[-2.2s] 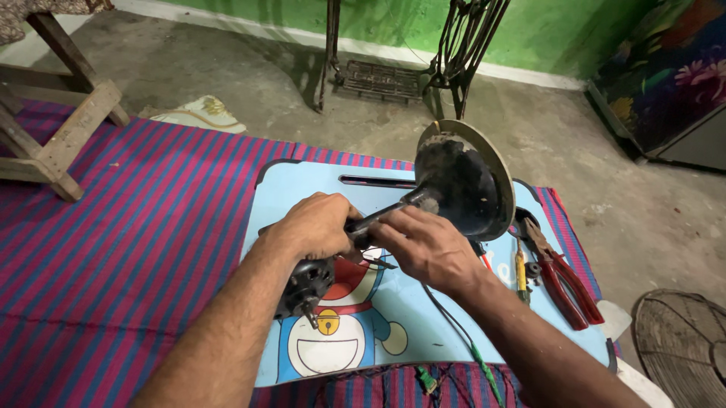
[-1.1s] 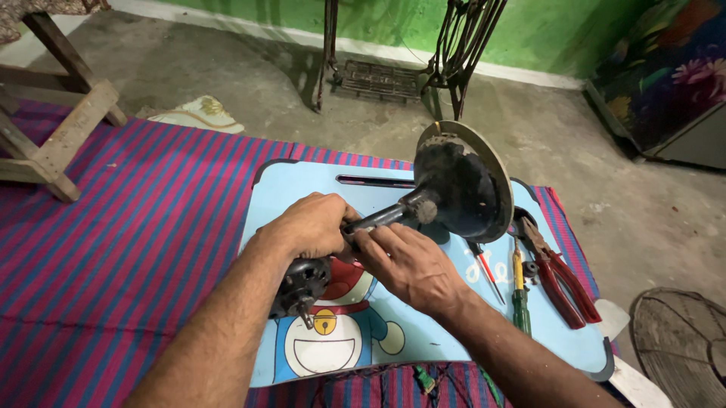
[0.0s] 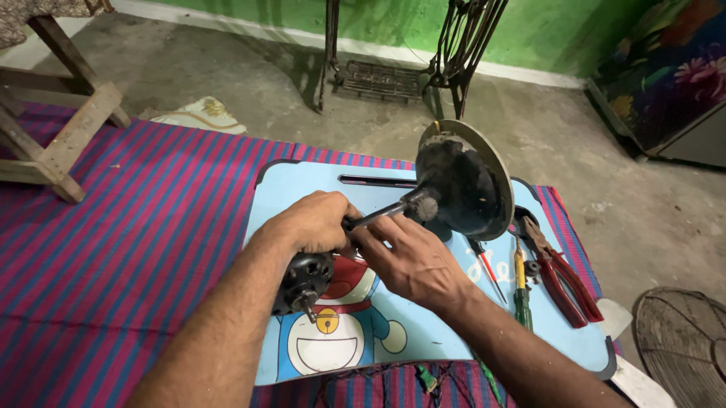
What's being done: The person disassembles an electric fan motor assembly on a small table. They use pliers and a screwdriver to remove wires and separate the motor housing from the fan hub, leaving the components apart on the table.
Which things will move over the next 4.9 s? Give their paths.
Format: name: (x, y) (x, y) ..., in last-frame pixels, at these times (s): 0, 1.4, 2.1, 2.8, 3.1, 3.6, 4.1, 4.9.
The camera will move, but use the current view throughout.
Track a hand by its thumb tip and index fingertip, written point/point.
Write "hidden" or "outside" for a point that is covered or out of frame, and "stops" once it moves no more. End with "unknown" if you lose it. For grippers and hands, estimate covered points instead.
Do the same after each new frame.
black fan motor with stand and round base: (390, 211) (394, 209) (393, 209) (394, 210) (395, 210) (394, 212) (386, 221) (386, 229)
right hand: (367, 257)/(356, 237) (366, 260)/(357, 237) (373, 258)/(360, 231) (378, 258)/(361, 234) (372, 255)/(358, 233) (372, 256)/(361, 234) (396, 236)/(384, 205) (391, 235)/(386, 215)

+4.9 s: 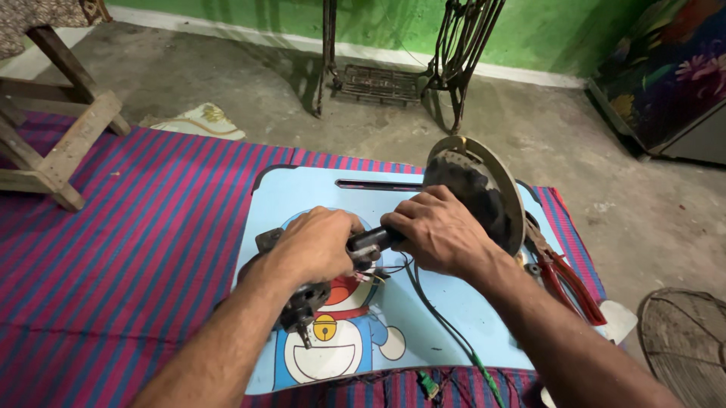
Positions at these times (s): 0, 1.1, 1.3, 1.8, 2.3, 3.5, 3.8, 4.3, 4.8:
black fan motor with stand and round base: (388, 236) (392, 249) (392, 249) (397, 244) (400, 242) stops
left hand: (344, 271)/(360, 244) (340, 268)/(352, 249) (341, 267)/(351, 247) (338, 269)/(351, 248) (343, 265)/(353, 244) (347, 271)/(359, 245) (346, 271)/(359, 246) (369, 266)/(363, 244) (371, 261)/(363, 243)
right hand: (392, 242)/(387, 222) (408, 244)/(397, 230) (404, 246)/(397, 228) (404, 272)/(410, 264) (374, 280)/(349, 297) (371, 277)/(357, 284) stops

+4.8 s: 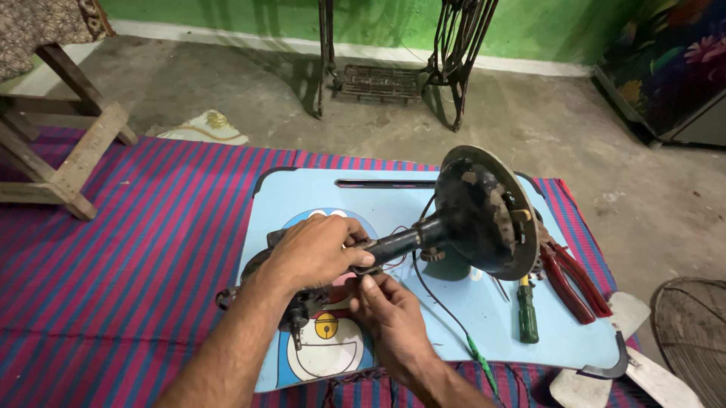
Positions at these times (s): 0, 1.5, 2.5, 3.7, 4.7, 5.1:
right hand: (368, 279)/(356, 284) (366, 279)/(366, 275) stops

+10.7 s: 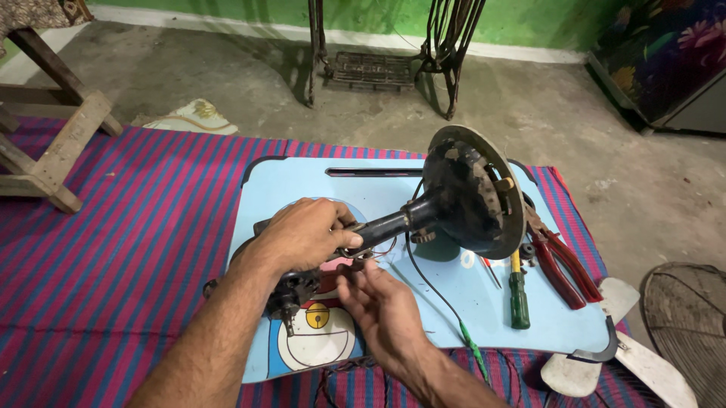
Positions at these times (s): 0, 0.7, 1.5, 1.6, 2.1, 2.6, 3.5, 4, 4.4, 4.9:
right hand: (372, 263)/(354, 268) (368, 261)/(348, 270) (361, 267)/(361, 261) (367, 264)/(351, 266) (362, 269)/(359, 266) (361, 268)/(360, 264) (361, 265)/(358, 260) (358, 271)/(359, 263) (361, 264)/(353, 264) (358, 263)/(352, 265)

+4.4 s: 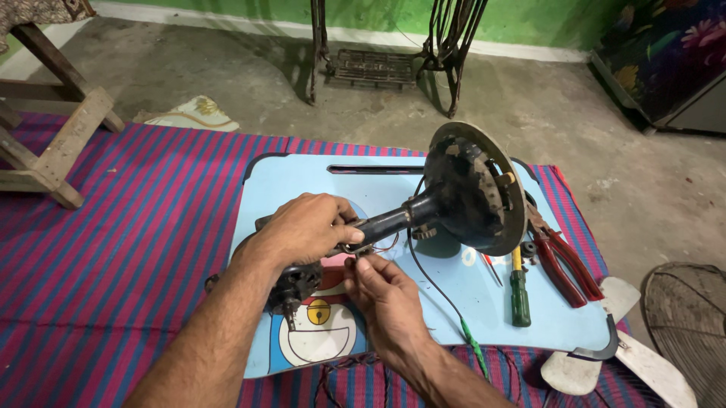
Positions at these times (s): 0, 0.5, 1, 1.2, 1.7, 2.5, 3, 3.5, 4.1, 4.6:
small black knob bolt: (358, 260) (359, 258) (358, 260) (357, 261) (359, 261) (359, 260) (364, 283) (372, 278) (399, 267) (420, 271)
right hand: (362, 260)/(354, 259) (359, 259)/(352, 260) (363, 260)/(356, 259) (368, 261)/(354, 266) (373, 261)/(354, 265) (360, 267)/(356, 260) (371, 267)/(353, 263) (382, 272)/(370, 266) (407, 275)/(400, 255) (432, 274)/(419, 260)

